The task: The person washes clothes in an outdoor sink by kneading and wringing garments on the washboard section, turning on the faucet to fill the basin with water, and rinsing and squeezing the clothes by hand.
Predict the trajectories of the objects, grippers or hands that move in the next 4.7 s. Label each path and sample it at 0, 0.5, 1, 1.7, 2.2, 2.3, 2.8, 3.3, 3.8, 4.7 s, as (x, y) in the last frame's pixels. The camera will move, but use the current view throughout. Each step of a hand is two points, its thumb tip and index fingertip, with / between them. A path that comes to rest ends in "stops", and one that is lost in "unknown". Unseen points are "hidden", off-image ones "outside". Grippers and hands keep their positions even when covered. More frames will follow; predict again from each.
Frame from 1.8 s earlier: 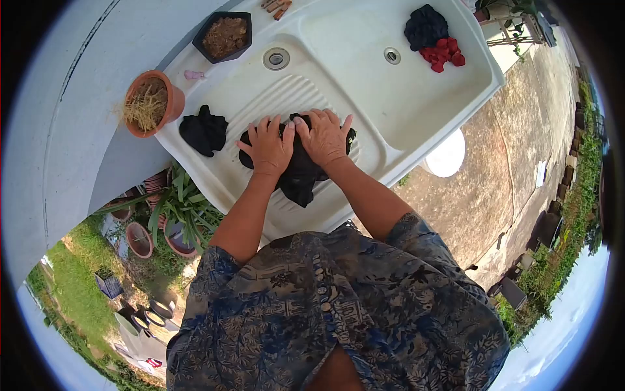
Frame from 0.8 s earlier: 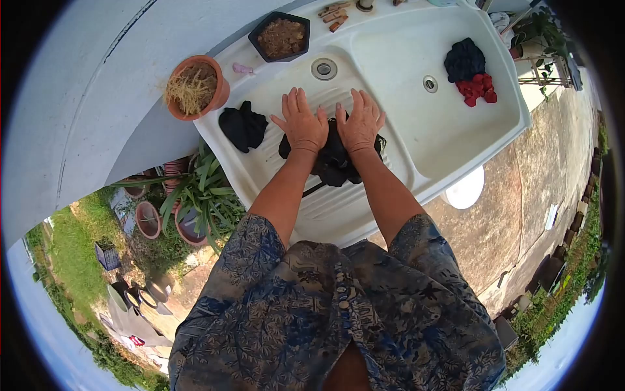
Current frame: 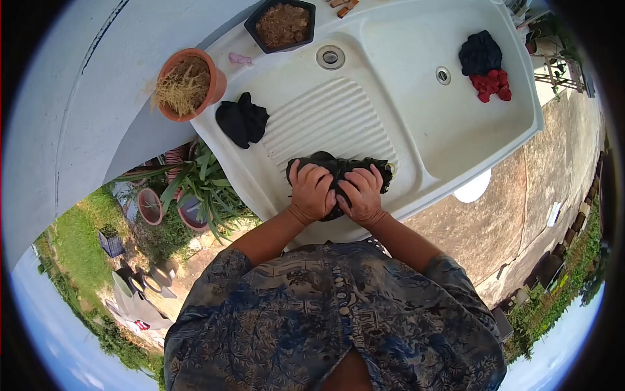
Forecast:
black garment with white lettering: (338, 178) (341, 185) (340, 173) (330, 140) (339, 136) (336, 141) (340, 135) (339, 139) (341, 142) (342, 172)
left hand: (332, 172)/(326, 158) (335, 189)/(329, 174) (330, 157)/(302, 139) (325, 122)/(299, 94) (336, 107)/(328, 88) (333, 109)/(318, 89) (328, 91)/(318, 81) (332, 103)/(324, 92) (335, 115)/(327, 104) (342, 178)/(336, 163)
right hand: (338, 187)/(342, 172) (342, 192)/(347, 179) (360, 149)/(374, 138) (352, 114)/(362, 101) (350, 113)/(361, 104) (350, 115)/(363, 102) (350, 103)/(358, 93) (349, 106)/(355, 98) (347, 115)/(354, 108) (345, 172)/(350, 163)

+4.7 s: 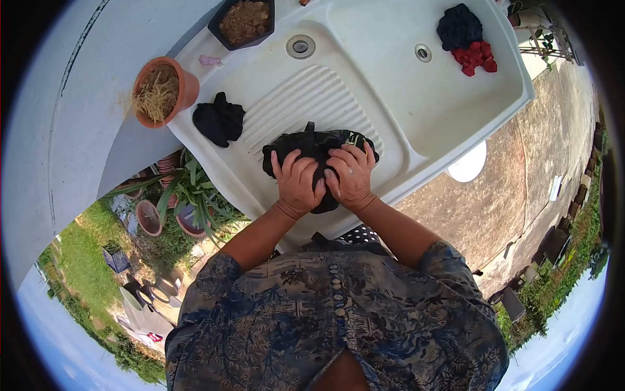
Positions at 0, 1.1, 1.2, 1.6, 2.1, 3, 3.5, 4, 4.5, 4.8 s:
black garment with white lettering: (321, 159) (319, 161) (317, 151) (319, 166) (319, 142) (310, 129) (311, 119) (309, 118) (312, 124) (318, 151)
left hand: (322, 165)/(314, 151) (321, 165)/(314, 157) (316, 131)/(309, 125) (321, 166)/(312, 154) (301, 130)/(279, 107) (309, 107)/(292, 90) (305, 76)/(283, 65) (296, 77)/(279, 66) (303, 88)/(295, 82) (319, 154)/(312, 141)
right hand: (325, 159)/(329, 149) (325, 164)/(329, 150) (322, 131)/(325, 120) (326, 165)/(331, 151) (338, 126)/(356, 105) (319, 106)/(329, 93) (317, 82)/(329, 68) (309, 73)/(318, 61) (314, 86)/(322, 81) (331, 156)/(334, 144)

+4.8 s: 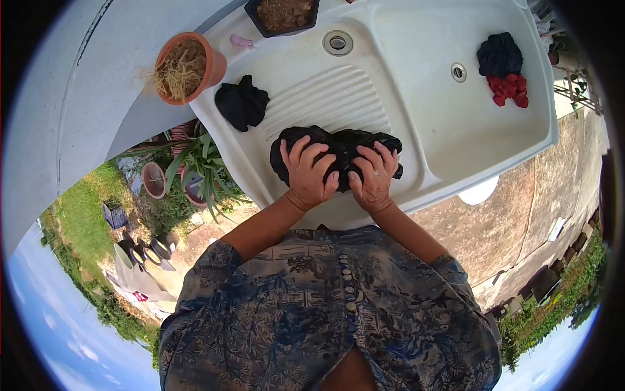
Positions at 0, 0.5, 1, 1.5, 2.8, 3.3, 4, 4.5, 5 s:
black garment with white lettering: (337, 154) (339, 152) (339, 152) (335, 145) (329, 144) (356, 142) (458, 90) stops
left hand: (338, 158)/(333, 144) (339, 154)/(331, 135) (334, 136)/(323, 118) (336, 116)/(313, 94) (306, 196)/(291, 162) (325, 173)/(345, 162) (378, 171)/(353, 136) (368, 177)/(347, 142) (365, 183)/(348, 145)
right hand: (349, 162)/(354, 150) (349, 155)/(356, 144) (348, 143)/(357, 131) (354, 116)/(365, 103) (352, 187)/(381, 172) (439, 204)/(412, 184) (502, 176)/(489, 168) (532, 60)/(514, 47) (450, 76)/(453, 66)

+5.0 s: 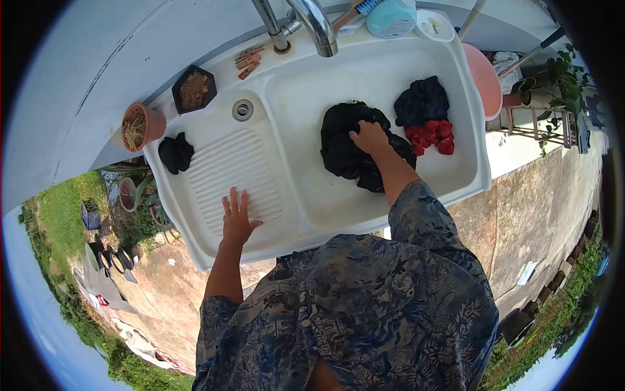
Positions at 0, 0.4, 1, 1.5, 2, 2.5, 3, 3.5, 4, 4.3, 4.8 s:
black garment with white lettering: (359, 147) (351, 171) (350, 168) (350, 168) (350, 168) (350, 168) (350, 168) (350, 168) (350, 168) (356, 171) (403, 126)
navy blue garment: (421, 102) (421, 102) (421, 102) (421, 102) (421, 102) (421, 102) (421, 102) (420, 101) (324, 112) (317, 116) (317, 116)
small red garment: (431, 137) (431, 137) (431, 137) (431, 137) (431, 137) (431, 137) (431, 137) (434, 134) (359, 117) (361, 156) (361, 156)
left hand: (258, 224)/(245, 192) (258, 225)/(244, 193) (257, 226)/(245, 193) (260, 224)/(245, 192) (260, 225)/(245, 192) (259, 224)/(245, 191) (272, 194)/(249, 169) (290, 168)/(253, 157) stops
right hand: (351, 131)/(360, 120) (347, 144)/(351, 150) (364, 142)/(369, 129) (347, 54)/(348, 42) (310, 22)/(291, 11) (326, 81)/(312, 87) (373, 83)/(362, 82) (414, 111)/(436, 115) (342, 145)/(346, 121) (366, 180)/(370, 156) (419, 118)/(416, 102)

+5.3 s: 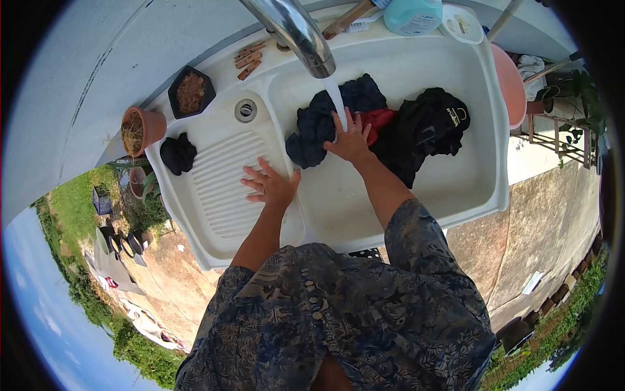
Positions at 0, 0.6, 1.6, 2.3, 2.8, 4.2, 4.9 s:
navy blue garment: (327, 117) (338, 142) (350, 133) (346, 133) (356, 115) (347, 129) (252, 204)
right hand: (330, 141)/(335, 116) (363, 140)/(359, 134) (360, 129)/(363, 118) (350, 128)/(356, 122) (333, 132)/(349, 110) (356, 116)/(349, 119) (243, 227)/(243, 215)

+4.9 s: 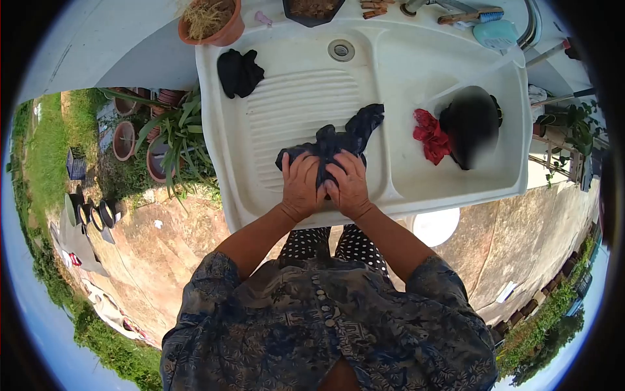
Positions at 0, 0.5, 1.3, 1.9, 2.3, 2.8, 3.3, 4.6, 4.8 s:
navy blue garment: (332, 147) (324, 147) (319, 128) (317, 133) (318, 129) (316, 128) (315, 128) (389, 117) (441, 97)
left hand: (323, 169)/(317, 149) (320, 157)/(313, 145) (310, 97)/(302, 85) (310, 108)/(298, 94) (312, 104)/(306, 91) (311, 102)/(305, 94) (314, 111)/(309, 104) (351, 70)/(349, 75) (372, 83)/(342, 74)
right hand: (324, 171)/(327, 155) (327, 151)/(334, 138) (316, 89)/(320, 84) (321, 101)/(329, 92) (321, 96)/(327, 88) (321, 96)/(324, 91) (318, 108)/(323, 103) (419, 104)/(403, 108) (453, 114)/(449, 116)

